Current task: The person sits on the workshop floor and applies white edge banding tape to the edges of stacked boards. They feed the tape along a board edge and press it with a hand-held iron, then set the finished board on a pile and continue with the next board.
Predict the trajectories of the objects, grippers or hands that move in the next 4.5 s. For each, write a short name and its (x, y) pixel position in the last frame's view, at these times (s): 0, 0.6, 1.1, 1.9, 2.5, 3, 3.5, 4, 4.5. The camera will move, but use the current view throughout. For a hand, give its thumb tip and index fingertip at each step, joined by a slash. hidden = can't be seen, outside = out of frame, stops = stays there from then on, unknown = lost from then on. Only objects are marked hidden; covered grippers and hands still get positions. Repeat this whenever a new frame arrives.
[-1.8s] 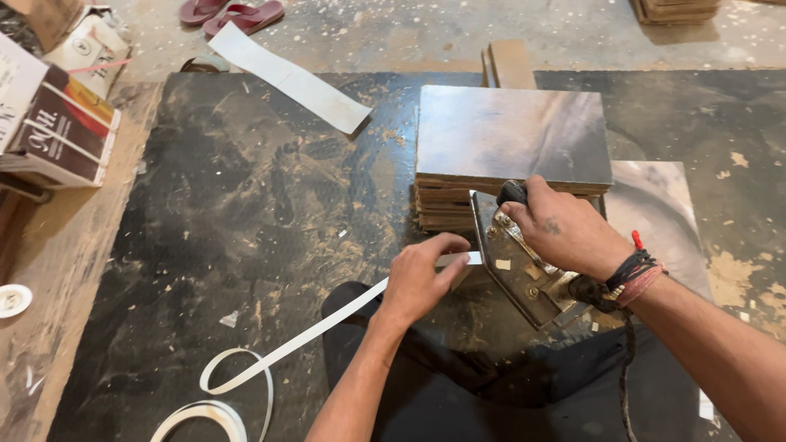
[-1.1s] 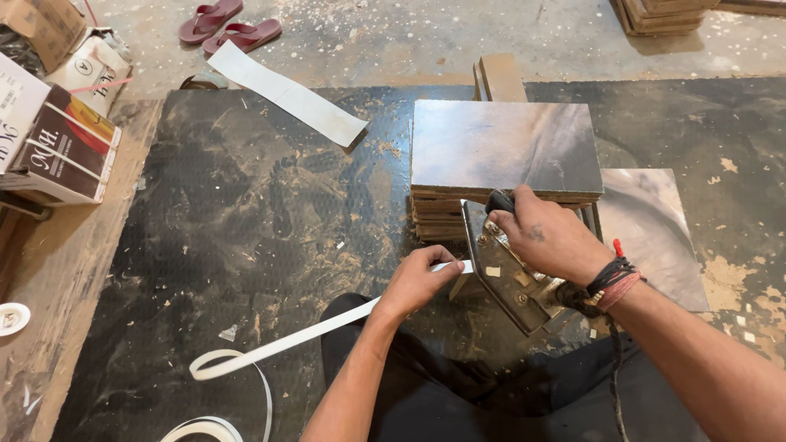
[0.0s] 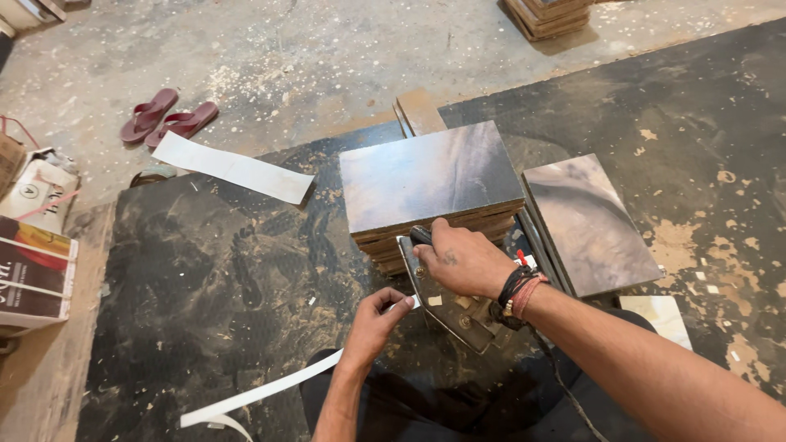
metal clothes iron with black handle: (452, 295) (454, 293) (458, 290) (565, 271) (709, 340) (694, 323) (683, 318) stops
white edge banding tape: (313, 370) (321, 327) (319, 330) (339, 325) (410, 297) (351, 307) (338, 320) stops
thin laminated board: hidden hidden hidden (476, 299) (458, 303) (467, 297) (472, 290) (470, 293) (462, 295)
left hand: (411, 301)/(408, 309) (418, 299)/(411, 297) (417, 308)/(417, 290) (429, 307)/(425, 301) (402, 307)/(400, 303) (415, 304)/(411, 300) (430, 298)/(424, 293) stops
right hand: (419, 248)/(443, 244) (422, 248)/(445, 243) (428, 247)/(450, 237) (547, 226)/(562, 217) (704, 300)/(715, 298) (674, 270)/(701, 252) (516, 273)/(513, 262) (494, 226)/(489, 226) (417, 273)/(418, 248)

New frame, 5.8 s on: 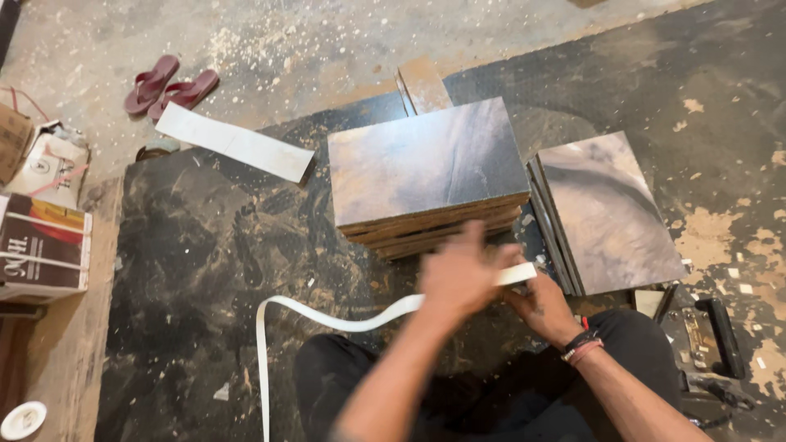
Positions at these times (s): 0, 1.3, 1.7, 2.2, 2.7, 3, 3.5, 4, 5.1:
white edge banding tape: (350, 327) (333, 320) (342, 322) (340, 326) (340, 326) (341, 325) (339, 325) (348, 320) (374, 301)
thin laminated board: (481, 301) (472, 292) (474, 292) (474, 294) (466, 296) (467, 293) (455, 294) (487, 295) (442, 293)
left hand: (519, 246)/(472, 216) (450, 255)/(439, 260) (446, 254)/(443, 257) (440, 252)/(439, 262) (441, 252)/(437, 271) (443, 255)/(440, 259) (433, 248)/(412, 214) (499, 244)/(473, 216) (400, 305)/(389, 289)
right hand: (496, 290)/(498, 263) (523, 283)/(511, 258) (528, 260)/(514, 263) (538, 263)/(537, 275) (518, 264)/(535, 264) (526, 229)/(548, 231) (432, 256)/(438, 251) (496, 229)/(493, 223) (493, 276)/(502, 255)

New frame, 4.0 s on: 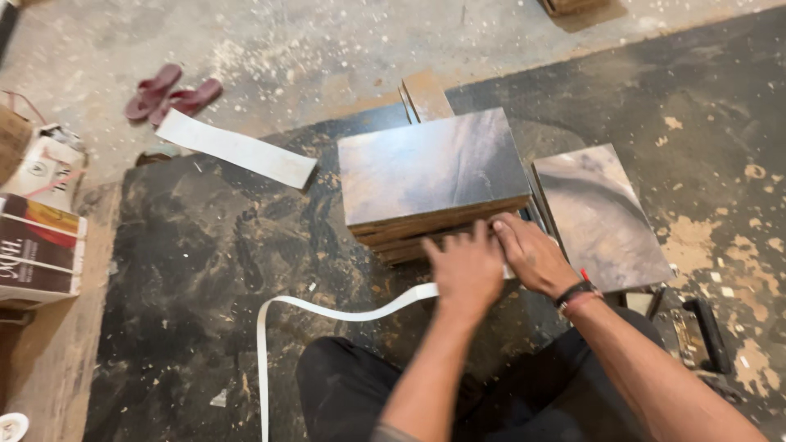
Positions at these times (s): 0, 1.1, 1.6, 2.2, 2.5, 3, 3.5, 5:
metal clothes iron with black handle: (691, 335) (691, 335) (691, 335) (691, 335) (691, 335) (693, 339) (726, 356) (530, 285)
white edge banding tape: (356, 317) (383, 297) (406, 299) (397, 297) (415, 295) (419, 295) (417, 298) (386, 306)
thin laminated board: (491, 292) (449, 289) (460, 299) (468, 295) (447, 299) (460, 295) stops
left hand: (503, 242)/(476, 218) (409, 300)/(397, 286) (389, 301)/(388, 293) (467, 294)/(466, 276) (496, 291)/(489, 286) (496, 290)/(492, 275) (497, 290)/(491, 280) (467, 298)/(457, 289)
right hand: (500, 228)/(496, 224) (497, 273)/(505, 253) (529, 290)/(528, 266) (525, 285)/(522, 270) (525, 286)/(522, 270) (678, 291)/(694, 312) (736, 302)/(736, 321) (522, 240)/(541, 241)

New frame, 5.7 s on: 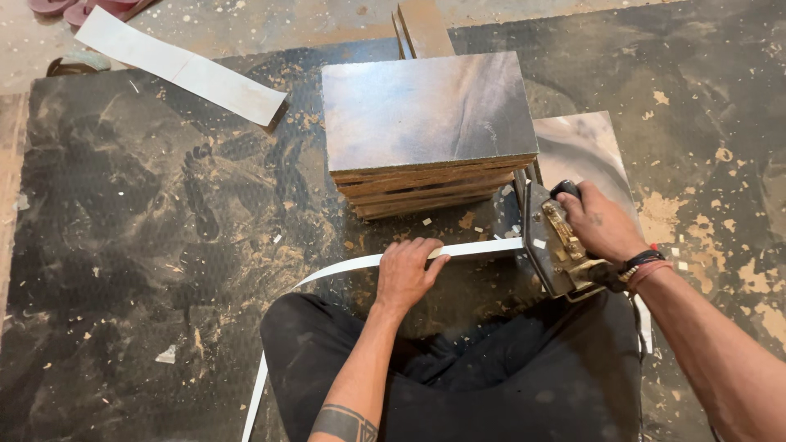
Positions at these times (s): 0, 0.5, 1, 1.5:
metal clothes iron with black handle: (560, 241) (472, 252) (492, 254) (562, 242)
white edge banding tape: (362, 263) (338, 270) (396, 258) (402, 256)
thin laminated board: (448, 257) (430, 263) (431, 262) (438, 260)
left hand: (447, 256)/(438, 247) (415, 264)/(411, 251) (392, 265)/(386, 253) (395, 263)/(388, 251)
right hand: (562, 197)/(578, 200) (456, 213)/(474, 212) (477, 213)/(475, 228) (565, 195)/(564, 213)

